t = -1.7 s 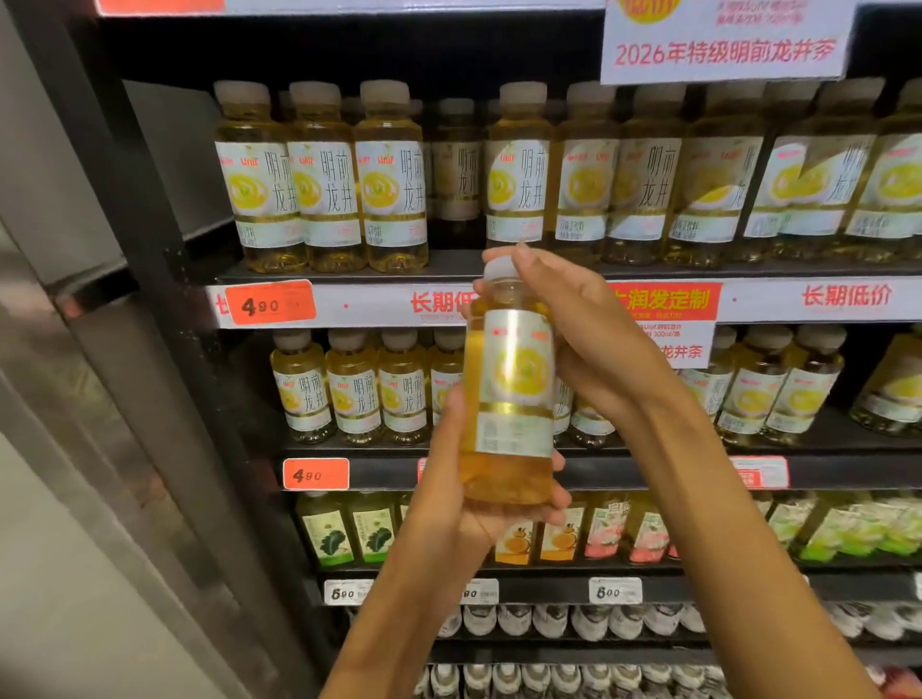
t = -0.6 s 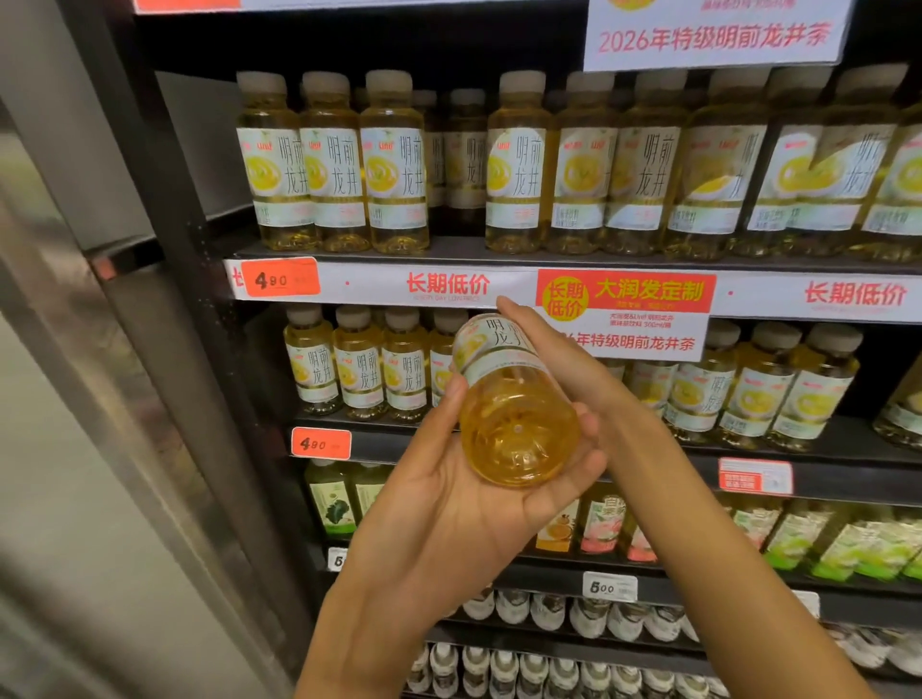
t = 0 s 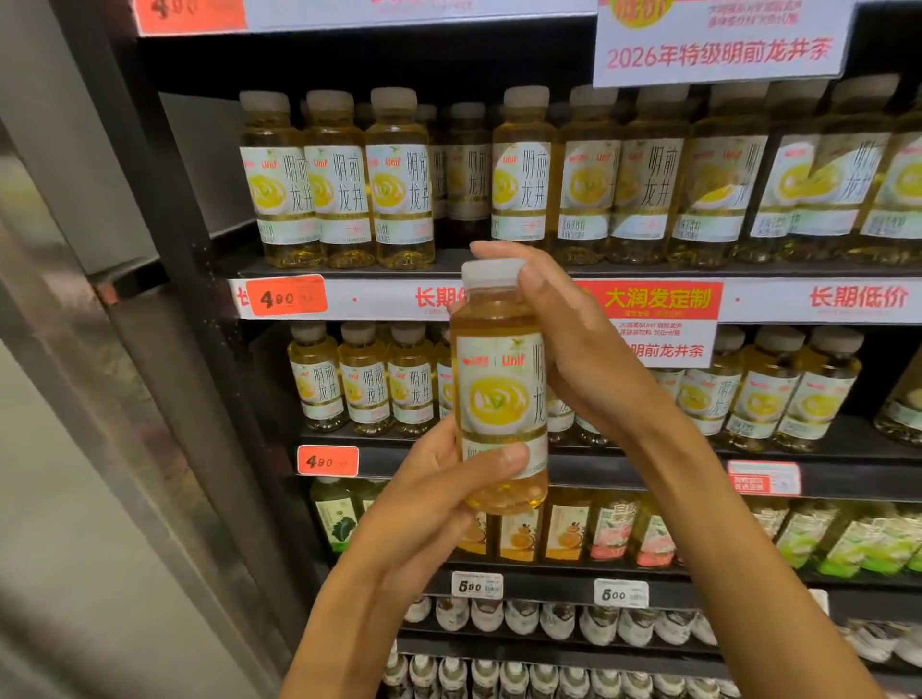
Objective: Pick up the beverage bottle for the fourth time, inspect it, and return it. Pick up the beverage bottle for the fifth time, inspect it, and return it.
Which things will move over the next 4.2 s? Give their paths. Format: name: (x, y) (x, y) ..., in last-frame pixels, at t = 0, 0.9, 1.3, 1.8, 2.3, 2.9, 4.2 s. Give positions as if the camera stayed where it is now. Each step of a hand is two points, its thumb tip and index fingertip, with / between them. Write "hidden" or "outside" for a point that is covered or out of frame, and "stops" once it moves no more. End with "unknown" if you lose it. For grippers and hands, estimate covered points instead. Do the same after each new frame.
white-capped yellow tea bottle: (500, 386) (481, 276) (467, 181) (455, 178) (458, 175) stops
white-capped yellow tea bottle: (521, 173) (521, 173) (521, 173) (521, 173) (521, 173) (526, 170) (587, 337)
left hand: (530, 465)/(523, 405) (515, 348)/(462, 291) (482, 255)/(436, 205) (476, 241)/(425, 208) (476, 249)/(431, 209) (511, 266)/(475, 207) (551, 348)/(582, 351)
right hand: (511, 270)/(466, 252) (486, 239)/(510, 160) (468, 123)/(498, 65) (463, 144)/(480, 108) (470, 155)/(480, 122) (520, 134)/(544, 83) (615, 183)/(577, 201)

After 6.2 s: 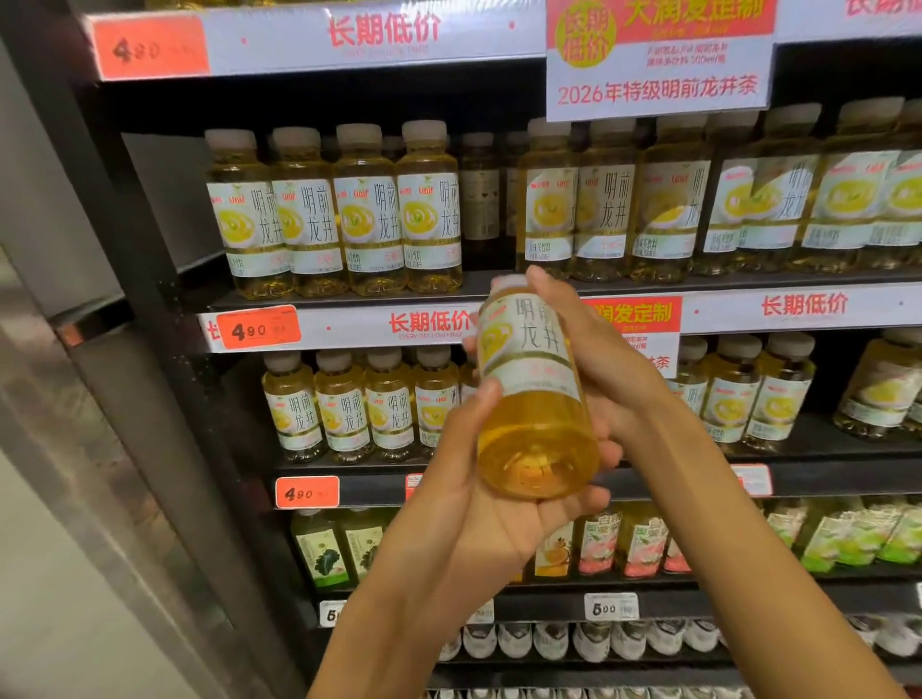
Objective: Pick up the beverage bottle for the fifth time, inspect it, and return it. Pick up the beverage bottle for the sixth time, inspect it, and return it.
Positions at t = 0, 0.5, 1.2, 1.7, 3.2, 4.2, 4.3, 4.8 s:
white-capped yellow tea bottle: (529, 386) (533, 353) (541, 321) (510, 227) (489, 204) stops
white-capped yellow tea bottle: (547, 200) (547, 200) (547, 200) (547, 200) (547, 200) (569, 200) (575, 206) (608, 246)
left hand: (559, 385)/(610, 403) (572, 440)/(536, 371) (561, 391)/(522, 332) (529, 270)/(500, 244) (508, 266)/(466, 224) (542, 278)/(515, 216) (556, 285)/(519, 214) (612, 327)/(586, 259)
right hand: (517, 272)/(483, 295) (526, 316)/(524, 225) (558, 262)/(544, 219) (508, 219)/(535, 147) (517, 176)/(547, 164) (554, 201)/(613, 158) (559, 216)/(621, 164) (594, 213)/(634, 164)

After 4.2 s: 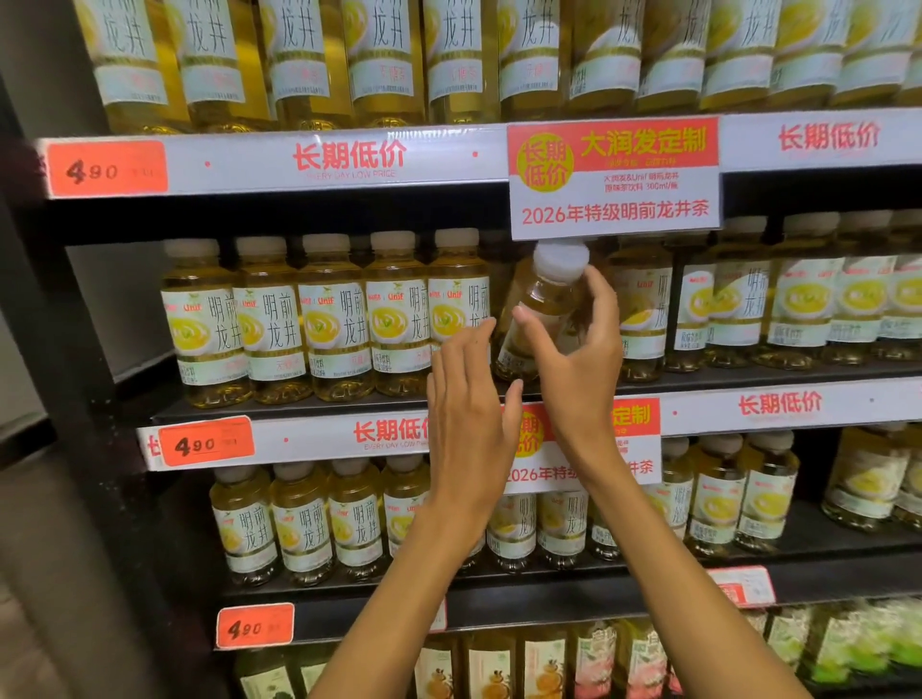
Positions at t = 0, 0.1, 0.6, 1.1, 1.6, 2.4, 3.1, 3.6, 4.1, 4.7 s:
white-capped yellow tea bottle: (539, 313) (545, 321) (583, 383) (584, 480) (623, 528) (611, 526) (579, 514) (569, 507) (558, 500) (563, 477)
left hand: (515, 383)/(485, 321) (530, 390)/(489, 319) (593, 455)/(560, 377) (553, 475)/(591, 451) (581, 512)/(624, 493) (587, 530)/(602, 505) (547, 509)/(589, 506) unknown
right hand: (523, 308)/(579, 266) (529, 323)/(587, 274) (564, 342)/(601, 285) (595, 334)/(541, 332) (586, 363)/(549, 367) (578, 363)/(538, 372) (549, 354)/(522, 373) unknown

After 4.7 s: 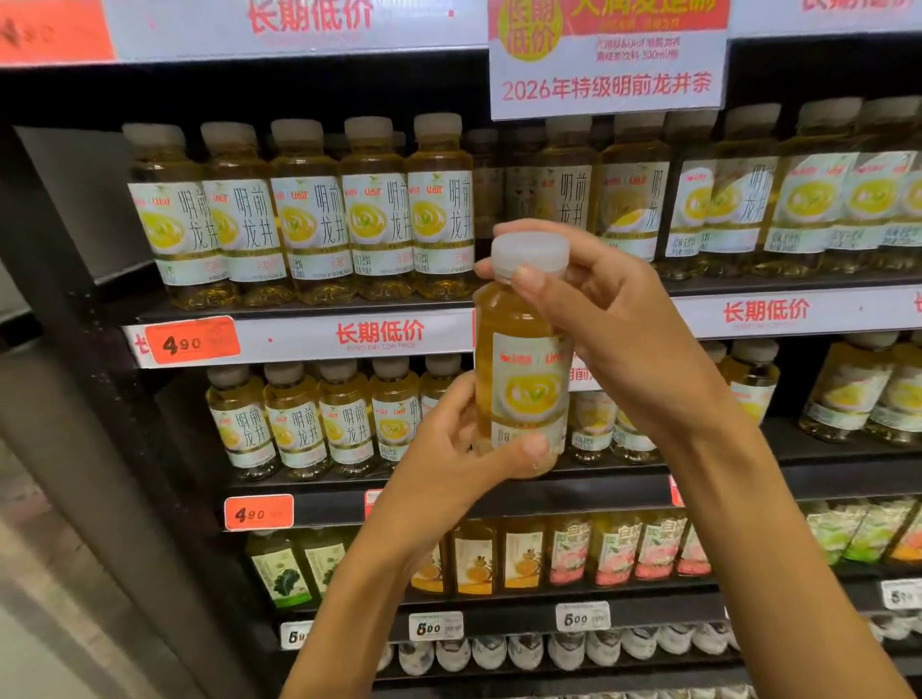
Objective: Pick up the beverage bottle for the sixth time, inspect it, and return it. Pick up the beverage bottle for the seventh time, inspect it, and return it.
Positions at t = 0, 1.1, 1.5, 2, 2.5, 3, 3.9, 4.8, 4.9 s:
white-capped yellow tea bottle: (524, 355) (533, 244) (527, 216) (518, 217) (507, 214) (505, 207) stops
white-capped yellow tea bottle: (563, 192) (563, 192) (563, 192) (563, 192) (563, 192) (563, 192) (574, 208) (588, 320) (593, 329)
left hand: (558, 444)/(528, 371) (554, 308)/(497, 246) (549, 263)/(487, 207) (540, 271)/(478, 217) (519, 279)/(470, 231) (525, 271)/(499, 223) (592, 267)/(527, 237) (566, 358)/(581, 333) (553, 362)/(580, 340)
right hand: (523, 269)/(499, 228) (543, 168)/(541, 167) (530, 131)/(548, 152) (504, 196)/(527, 144) (516, 198)/(538, 172) (578, 190)/(601, 182) (572, 165)/(618, 145) (610, 230)/(579, 220) (619, 234)/(572, 233)

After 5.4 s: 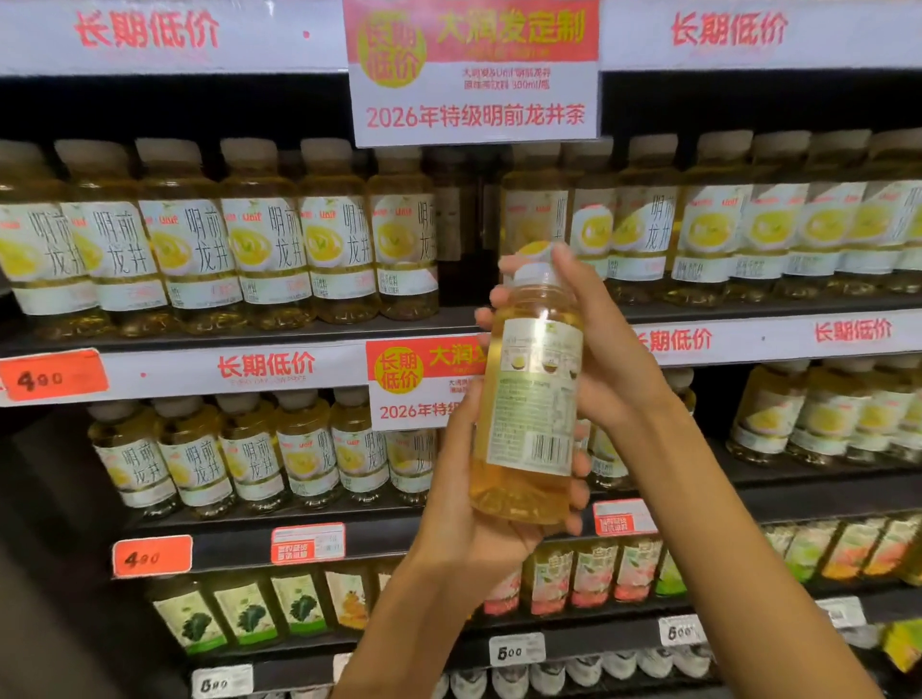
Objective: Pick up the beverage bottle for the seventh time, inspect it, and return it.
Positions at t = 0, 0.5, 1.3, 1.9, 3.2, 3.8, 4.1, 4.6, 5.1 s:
white-capped yellow tea bottle: (529, 393) (593, 401) (577, 423) (580, 457) (568, 392) (563, 370) (544, 385) (536, 310) (531, 268)
left hand: (491, 380)/(591, 429) (542, 379)/(635, 422) (520, 381)/(664, 428) (642, 519)/(627, 468) (594, 464)/(557, 403) (511, 395)/(543, 374) (529, 389)/(578, 395) (574, 382)/(533, 337) (510, 315)/(511, 300)
right hand: (544, 245)/(491, 263) (572, 261)/(538, 268) (527, 280)/(495, 293) (511, 298)/(489, 310) (558, 263)/(525, 251) (557, 221)/(528, 233) (546, 270)/(499, 260) (530, 214)/(531, 171) (534, 213)/(539, 158)

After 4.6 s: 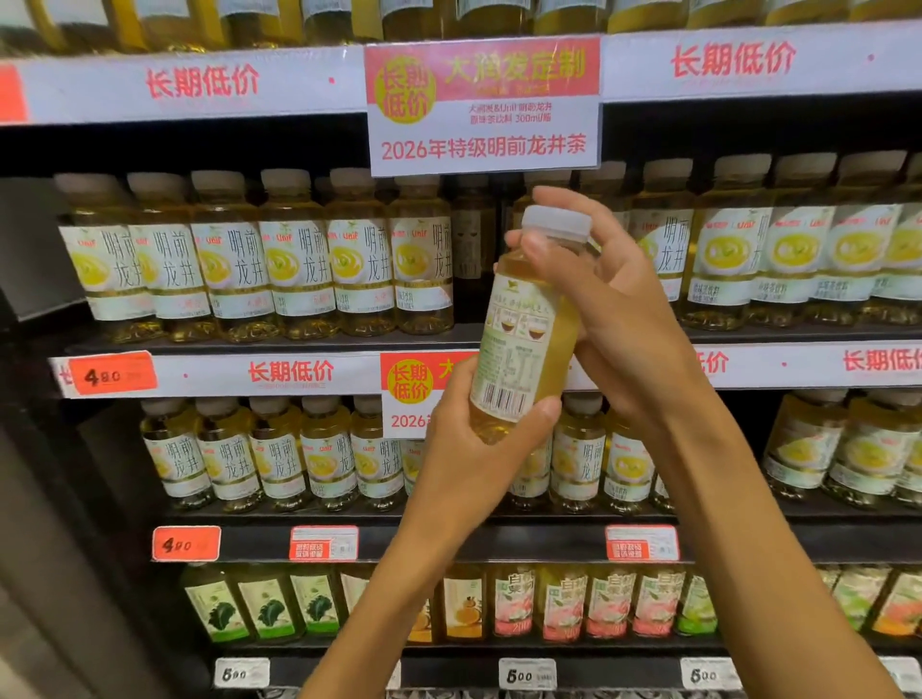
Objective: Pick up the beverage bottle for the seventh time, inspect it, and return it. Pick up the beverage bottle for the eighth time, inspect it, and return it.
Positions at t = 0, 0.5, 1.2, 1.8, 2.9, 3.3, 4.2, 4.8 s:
white-capped yellow tea bottle: (526, 329) (529, 289) (496, 265) (483, 262) (480, 252) stops
white-capped yellow tea bottle: (536, 199) hidden hidden hidden (553, 256) (586, 280) (567, 423) (566, 450)
left hand: (564, 399)/(528, 354) (508, 332)/(514, 318) (527, 328)/(476, 265) (503, 316)/(453, 273) (492, 310)/(471, 260) (587, 331)/(562, 292) (524, 407)/(600, 427) (595, 476)/(622, 466)
right hand: (522, 239)/(528, 198) (532, 237)/(542, 185) (493, 209)/(510, 168) (489, 240)/(513, 196) (535, 224)/(587, 166) (600, 224)/(617, 189) (587, 273)/(546, 279) (578, 292)/(539, 307)

